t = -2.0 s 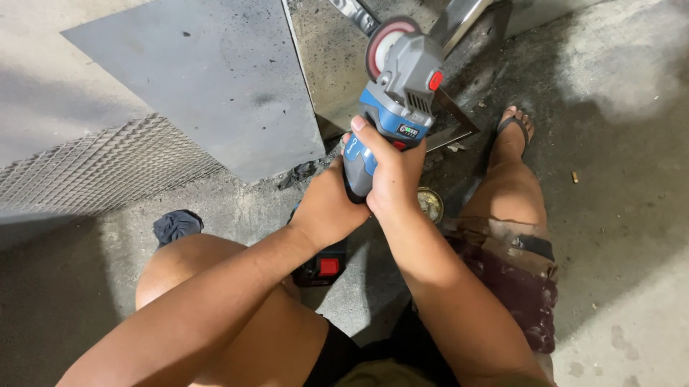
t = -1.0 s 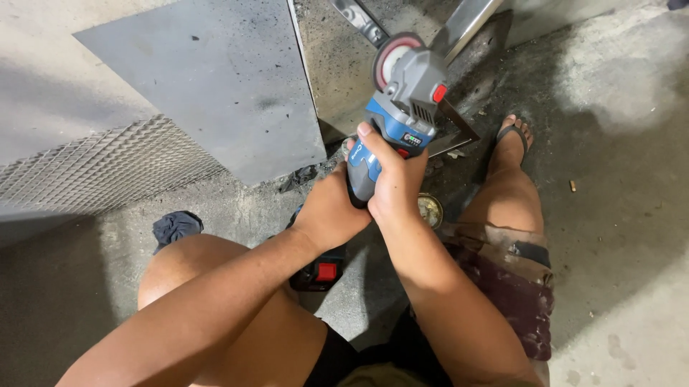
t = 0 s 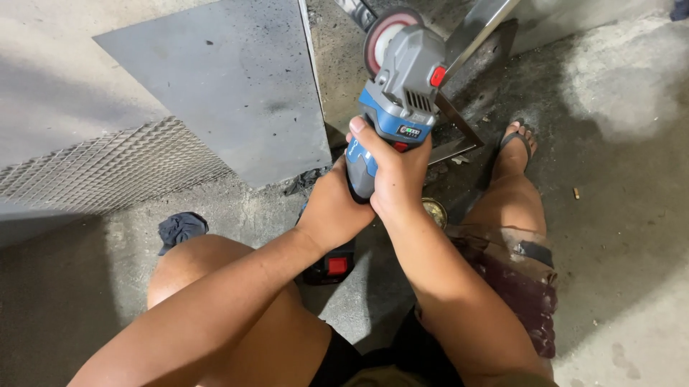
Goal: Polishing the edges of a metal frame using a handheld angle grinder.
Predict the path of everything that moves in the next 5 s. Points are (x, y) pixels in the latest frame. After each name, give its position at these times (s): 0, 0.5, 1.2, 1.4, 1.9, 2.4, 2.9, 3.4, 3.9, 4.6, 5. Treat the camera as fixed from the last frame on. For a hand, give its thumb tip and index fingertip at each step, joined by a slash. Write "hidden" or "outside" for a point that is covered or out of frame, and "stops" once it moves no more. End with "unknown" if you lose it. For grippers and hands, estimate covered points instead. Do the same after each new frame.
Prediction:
blue and grey cordless angle grinder: (388, 118) (384, 115) (355, 95) (367, 102) (347, 96) (356, 91) (362, 112) (354, 105) (355, 108) (356, 99) (370, 108)
left hand: (384, 198)/(351, 157) (386, 198)/(352, 158) (373, 189)/(348, 156) (379, 195)/(361, 158) (378, 190)/(355, 149) (399, 174)/(363, 144) (396, 192)/(361, 167) (393, 181)/(360, 157) (395, 181)/(360, 154) (382, 187)/(358, 149) (386, 194)/(367, 157)
right hand: (351, 116)/(382, 102) (343, 115)/(377, 104) (315, 107)/(341, 73) (332, 112)/(355, 87) (309, 112)/(335, 69) (306, 108)/(352, 66) (316, 123)/(360, 91) (306, 118)/(355, 74) (307, 122)/(353, 79) (321, 115)/(344, 78) (338, 120)/(357, 94)

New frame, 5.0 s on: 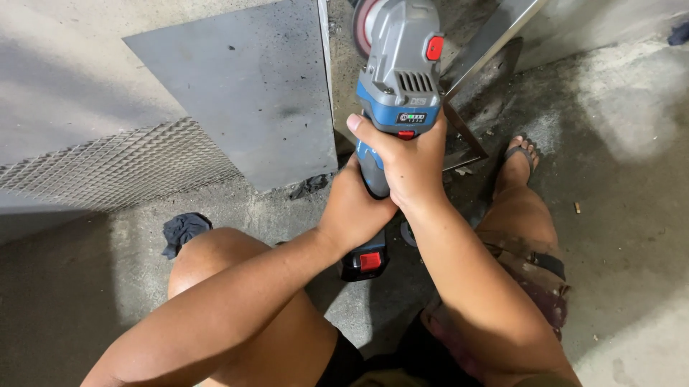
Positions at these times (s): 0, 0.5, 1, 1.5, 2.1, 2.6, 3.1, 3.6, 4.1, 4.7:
blue and grey cordless angle grinder: (390, 112) (377, 106) (395, 121) (404, 120) (404, 131) (404, 134) (403, 134) (403, 128) (414, 125) (419, 140)
left hand: (400, 196)/(381, 160) (405, 179)/(367, 152) (405, 197)/(369, 163) (403, 197)/(368, 160) (399, 207)/(368, 172) (396, 203)/(368, 172) (392, 206)/(365, 176) (402, 201)/(370, 168) (395, 206)/(369, 168) (396, 210)/(375, 176)
right hand: (361, 122)/(381, 97) (326, 118)/(371, 82) (358, 121)/(386, 104) (369, 121)/(395, 106) (375, 125)/(403, 120) (375, 129)/(396, 124) (373, 128)/(398, 119) (369, 127)/(392, 112) (383, 120)/(408, 113) (396, 131)/(423, 129)

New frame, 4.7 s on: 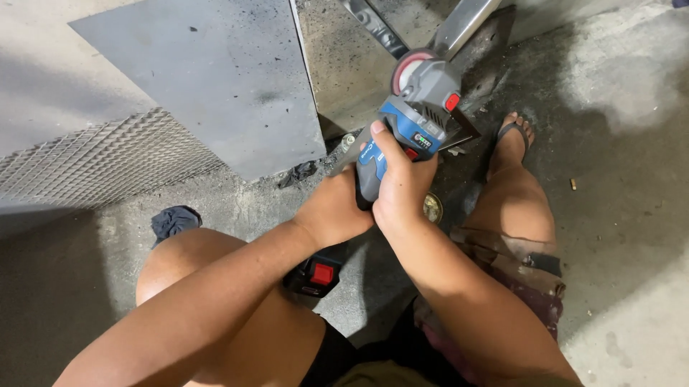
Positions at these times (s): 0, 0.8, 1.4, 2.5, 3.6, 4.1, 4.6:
blue and grey cordless angle grinder: (402, 127) (393, 127) (394, 125) (393, 122) (377, 115) (385, 119) (370, 121)
left hand: (381, 202)/(360, 167) (375, 203)/(349, 167) (385, 201)/(354, 167) (381, 203)/(352, 165) (394, 196)/(360, 164) (392, 202)/(357, 167) (397, 196)/(365, 170)
right hand: (375, 119)/(406, 115) (365, 121)/(396, 111) (359, 122)/(388, 108) (361, 120)/(390, 111) (328, 121)/(376, 91) (342, 121)/(384, 102) (325, 127)/(373, 99)

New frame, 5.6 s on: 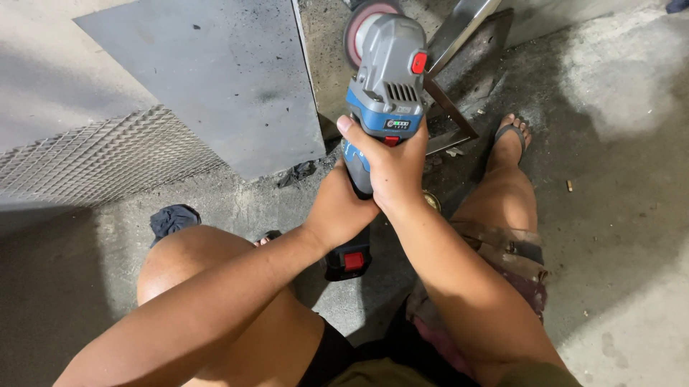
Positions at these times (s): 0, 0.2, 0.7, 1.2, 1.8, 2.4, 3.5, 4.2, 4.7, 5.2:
blue and grey cordless angle grinder: (376, 118) (374, 117) (389, 122) (395, 124) (381, 117) (379, 128) (378, 134) (392, 137) stops
left hand: (397, 192)/(355, 159) (398, 191)/(358, 158) (386, 197)/(353, 163) (372, 197)/(346, 164) (398, 193)/(369, 165) (389, 201)/(366, 177) (394, 200)/(367, 179) (383, 207)/(360, 180) (390, 202)/(362, 180) (379, 200)/(355, 173)
right hand: (331, 121)/(374, 97) (328, 121)/(372, 95) (352, 121)/(380, 108) (367, 122)/(391, 116) (339, 120)/(389, 93) (342, 128)/(383, 110) (340, 139)/(381, 116) (364, 134)/(394, 131) (360, 128)/(390, 122) (360, 126)/(389, 120)

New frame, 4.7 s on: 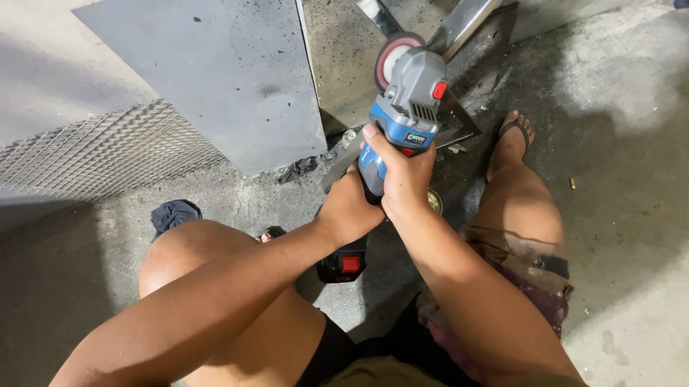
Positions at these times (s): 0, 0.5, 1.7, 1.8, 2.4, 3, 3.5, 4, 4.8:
left hand: (393, 198)/(365, 175) (381, 196)/(357, 168) (379, 189)/(353, 158) (377, 190)/(354, 158) (382, 186)/(357, 157) (376, 190)/(352, 155) (376, 188)/(353, 155) (380, 189)/(355, 157) (373, 191)/(351, 160)
right hand: (363, 122)/(393, 117) (363, 120)/(391, 114) (368, 116)/(392, 109) (371, 114)/(395, 108) (380, 113)/(400, 108) (374, 115)/(399, 106) stops

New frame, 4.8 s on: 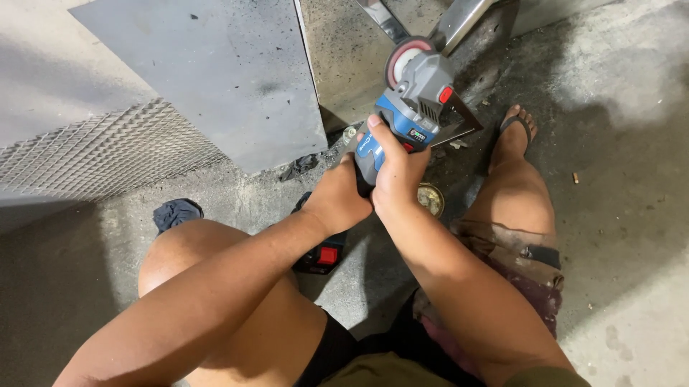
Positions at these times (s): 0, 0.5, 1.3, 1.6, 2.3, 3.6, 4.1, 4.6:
blue and grey cordless angle grinder: (398, 120) (400, 115) (404, 108) (405, 119) (394, 121) (403, 128) (405, 129) (396, 124)
left hand: (373, 189)/(351, 159) (381, 183)/(354, 154) (383, 183)/(357, 151) (371, 189)/(352, 158) (376, 187)/(349, 157) (368, 196)/(347, 163) (380, 202)/(370, 169) (384, 190)/(368, 165)
right hand: (372, 113)/(395, 108) (371, 109)/(396, 100) (371, 105)/(395, 98) (379, 115)/(397, 112) (367, 114)/(390, 108) (384, 117)/(396, 120) (379, 126)/(394, 122) (370, 123)/(384, 118)

